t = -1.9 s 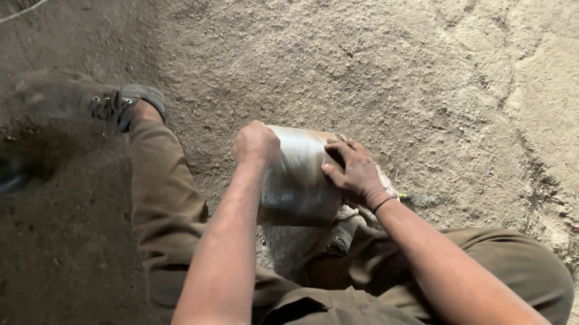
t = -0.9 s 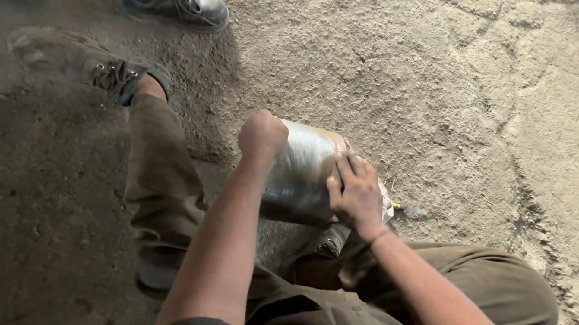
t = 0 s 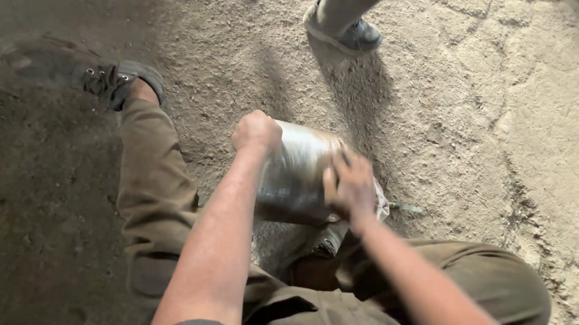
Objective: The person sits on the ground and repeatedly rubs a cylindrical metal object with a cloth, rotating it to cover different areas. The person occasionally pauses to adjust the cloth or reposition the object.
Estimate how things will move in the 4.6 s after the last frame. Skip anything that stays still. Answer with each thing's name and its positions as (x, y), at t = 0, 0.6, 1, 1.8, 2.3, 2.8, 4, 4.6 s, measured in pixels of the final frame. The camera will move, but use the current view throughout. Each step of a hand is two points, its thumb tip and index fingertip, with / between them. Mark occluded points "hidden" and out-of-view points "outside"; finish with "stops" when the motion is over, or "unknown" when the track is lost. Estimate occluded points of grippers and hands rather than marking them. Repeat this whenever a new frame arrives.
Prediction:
small brown abrasive cloth: hidden hidden hidden (336, 162) (338, 154) (332, 150) (337, 183) (337, 174)
right hand: (327, 173)/(334, 150) (327, 188)/(335, 164) (327, 170)/(334, 149) (331, 163)/(335, 152) (332, 151)/(332, 143) (329, 144)/(329, 138) (326, 170)/(332, 159) (327, 170)/(331, 157)

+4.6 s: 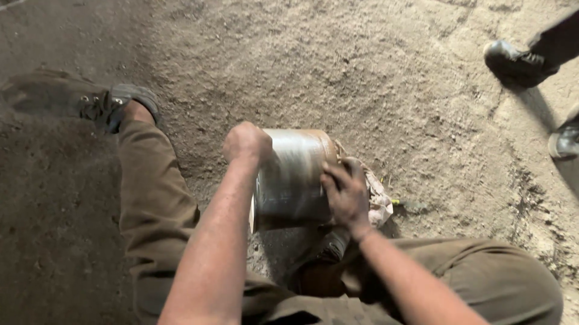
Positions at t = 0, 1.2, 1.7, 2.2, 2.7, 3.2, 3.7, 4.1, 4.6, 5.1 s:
small brown abrasive cloth: (333, 181) (328, 157) (327, 158) (329, 157) (328, 158) (328, 157) (325, 161) (325, 176) (327, 182) (328, 181)
right hand: (322, 177)/(326, 164) (320, 154)/(324, 148) (320, 153)/(323, 148) (320, 153)/(324, 148) (321, 155)/(324, 151) (321, 153)/(324, 149) (317, 159)/(321, 154) (318, 174)/(325, 166) stops

